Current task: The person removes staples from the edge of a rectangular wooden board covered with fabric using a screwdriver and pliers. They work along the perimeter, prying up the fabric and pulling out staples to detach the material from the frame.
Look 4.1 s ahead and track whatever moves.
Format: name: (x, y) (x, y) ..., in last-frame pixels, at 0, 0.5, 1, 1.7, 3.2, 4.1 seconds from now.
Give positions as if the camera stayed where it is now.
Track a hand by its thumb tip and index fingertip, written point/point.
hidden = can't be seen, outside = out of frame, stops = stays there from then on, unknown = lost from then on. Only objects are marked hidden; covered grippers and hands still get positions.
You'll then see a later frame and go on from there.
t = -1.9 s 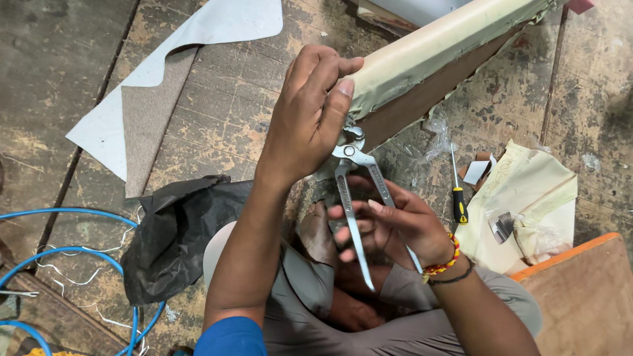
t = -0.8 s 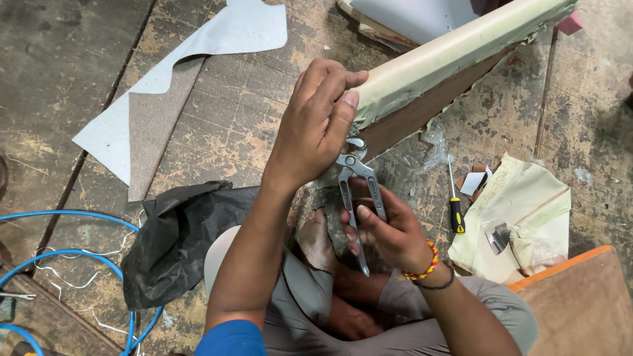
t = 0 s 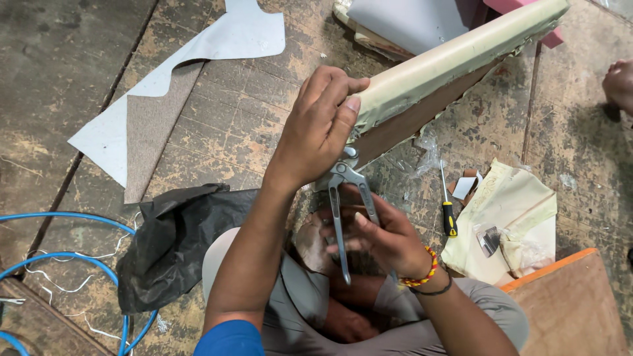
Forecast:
wooden board covered in cream fabric: (435, 89) (434, 88) (435, 93) (442, 90) (441, 92) (453, 90)
silver pincer pliers: (352, 200) (349, 184) (377, 202) (400, 211) (369, 187) (409, 199)
left hand: (353, 100)/(362, 83) (352, 94)/(362, 79) (357, 110)/(369, 87) (364, 123)/(376, 105) (364, 125)/(373, 105) (369, 135)/(378, 112)
right hand: (360, 217)/(342, 189) (338, 208)/(336, 195) (392, 217)/(364, 185) (421, 217)/(385, 196) (366, 217)/(365, 195) (419, 234)/(409, 186)

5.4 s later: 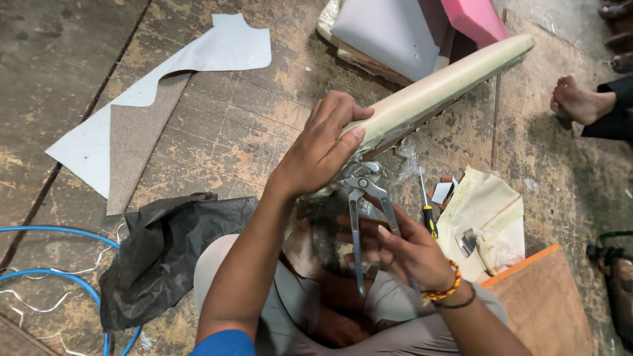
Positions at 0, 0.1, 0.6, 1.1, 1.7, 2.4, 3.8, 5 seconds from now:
wooden board covered in cream fabric: (425, 104) (427, 104) (432, 103) (436, 104) (424, 116) (394, 110) (393, 128) (276, 118)
silver pincer pliers: (371, 213) (375, 216) (385, 221) (350, 208) (340, 204) (354, 217) (354, 219) (356, 227)
left hand: (357, 131)/(366, 110) (357, 132)/(365, 111) (358, 137)/(366, 118) (354, 138)/(365, 117) (341, 127)/(355, 109) (312, 126)/(331, 93) (350, 122)/(346, 83) (201, 127)/(198, 120)
right hand: (383, 230)/(366, 200) (385, 228)/(363, 198) (403, 224)/(373, 198) (341, 230)/(337, 206) (336, 213)/(335, 202) (349, 233)/(355, 212) (358, 228)/(357, 223) (397, 219)/(407, 214)

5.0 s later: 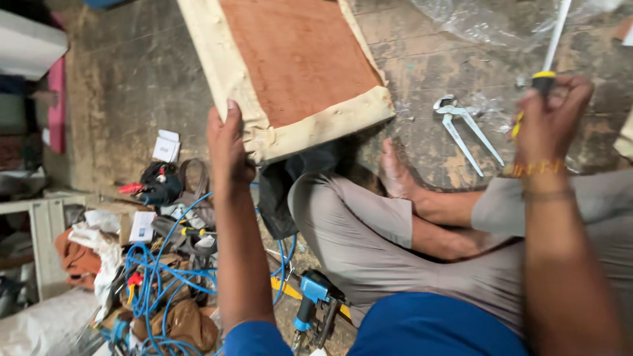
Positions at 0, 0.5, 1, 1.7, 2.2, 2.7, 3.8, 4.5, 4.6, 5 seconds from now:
wooden board covered in cream fabric: (292, 59) (285, 61) (288, 71) (285, 69) (286, 56) (288, 43) (288, 34) (278, 36) (275, 46) (267, 70)
silver pincer pliers: (464, 132) (464, 132) (464, 132) (464, 132) (464, 132) (464, 132) (464, 132) (454, 121) (453, 121) (471, 111)
black and yellow screwdriver: (544, 75) (344, 202) (343, 201) (334, 206) (335, 205) (345, 207) (404, 158) (532, 87) stops
left hand: (228, 100)/(236, 95) (260, 133)/(222, 101) (262, 151)/(223, 121) (275, 152)/(228, 121) (282, 143)/(235, 109) (288, 140)/(239, 101) (296, 116)/(234, 89) (253, 120)/(213, 98) (254, 132)/(218, 111) (269, 158)/(238, 131)
right hand: (526, 102)/(548, 89) (362, 224)/(350, 197) (363, 227)/(350, 197) (352, 233)/(338, 199) (338, 224)/(337, 195) (347, 231)/(342, 205) (399, 163)/(417, 135) (451, 137)/(479, 115) (445, 153)/(473, 120) (460, 131)/(477, 123)

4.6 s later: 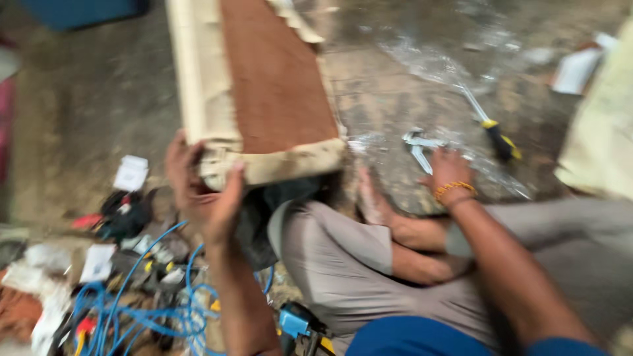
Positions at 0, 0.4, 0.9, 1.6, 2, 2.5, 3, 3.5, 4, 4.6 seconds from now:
wooden board covered in cream fabric: (262, 84) (255, 107) (252, 102) (250, 100) (254, 101) (270, 106) (269, 112) (257, 113) (259, 100) (254, 110)
silver pincer pliers: (423, 151) (436, 142) (319, 182) (330, 197) (418, 167) (449, 132) (459, 127) (459, 140) stops
black and yellow screwdriver: (488, 123) (488, 123) (488, 123) (488, 123) (488, 123) (488, 123) (488, 123) (488, 123) (484, 121) (463, 123)
left hand: (239, 165)/(203, 145) (255, 191)/(224, 166) (286, 194)/(252, 156) (281, 197)/(244, 156) (256, 194)/(249, 182) (268, 216)/(273, 212) (259, 201)/(250, 215) (233, 196)/(196, 195) (229, 184)/(198, 188) (250, 185)/(206, 178)
right hand: (417, 180)/(440, 150) (429, 159)/(443, 152) (361, 199)/(328, 169) (357, 207)/(335, 187) (418, 176)/(416, 160) (445, 147)/(455, 138) (454, 143)/(476, 120) (457, 149)/(474, 121) (481, 131)/(496, 120) (451, 145)/(463, 137)

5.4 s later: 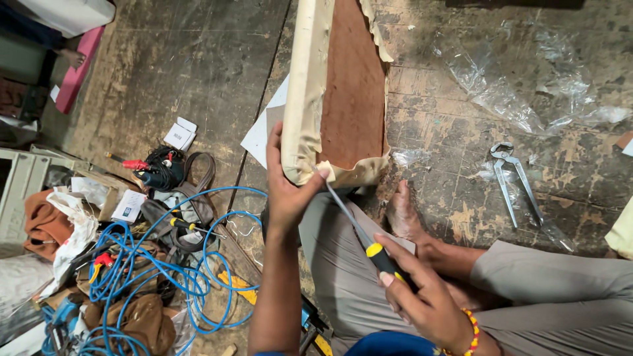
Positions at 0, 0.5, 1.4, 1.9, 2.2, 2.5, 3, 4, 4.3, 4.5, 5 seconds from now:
wooden board covered in cream fabric: (338, 91) (342, 84) (353, 75) (365, 62) (362, 73) (365, 62) (371, 72) (385, 57) (387, 43) (403, 52) (369, 69)
black and yellow screwdriver: (373, 249) (401, 262) (382, 272) (377, 278) (392, 279) (404, 283) (419, 282) (384, 285) (407, 272) (398, 274) (419, 279)
left hand: (323, 169)/(282, 123) (353, 178)/(302, 120) (365, 169)/(333, 124) (380, 160)/(350, 114) (377, 115)/(337, 76) (377, 113)/(346, 56) (364, 118)/(343, 63) (393, 108)/(367, 54) (401, 105)/(373, 56) (422, 101)/(392, 49) (369, 114)/(348, 65)
right hand: (387, 282)/(379, 240) (413, 302)/(406, 253) (384, 318)/(397, 258) (372, 299)/(391, 248) (394, 303)/(394, 252) (406, 308)/(404, 250) (423, 311)/(409, 256) (362, 287)/(390, 238) (386, 274)/(413, 225) (380, 275)/(415, 232) (426, 296)/(419, 259)

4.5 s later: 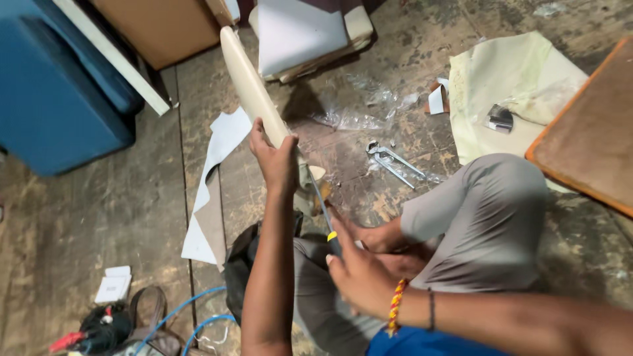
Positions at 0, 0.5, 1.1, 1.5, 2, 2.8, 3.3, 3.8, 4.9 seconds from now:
wooden board covered in cream fabric: (265, 114) (248, 131) (240, 152) (240, 148) (239, 148) (232, 141) (223, 140) (216, 142) (213, 135)
silver pincer pliers: (393, 162) (393, 162) (393, 162) (393, 162) (384, 157) (333, 152) (277, 183) (274, 191) (276, 179)
black and yellow screwdriver: (331, 235) (347, 231) (399, 128) (403, 131) stops
left hand: (294, 135)/(259, 115) (263, 156)/(235, 136) (232, 203)/(201, 196) (232, 205)/(200, 196) (227, 205)/(204, 192) (258, 203)/(227, 174) (261, 206)/(225, 169) (253, 208)/(218, 172) (260, 209)/(223, 168)
right hand: (331, 256)/(335, 211) (367, 248)/(352, 231) (403, 139)/(405, 129) (409, 138)/(410, 129) (391, 179)/(397, 155) (351, 166)/(338, 158) (317, 192)/(292, 181) (306, 194)/(280, 188) (310, 167)/(285, 170)

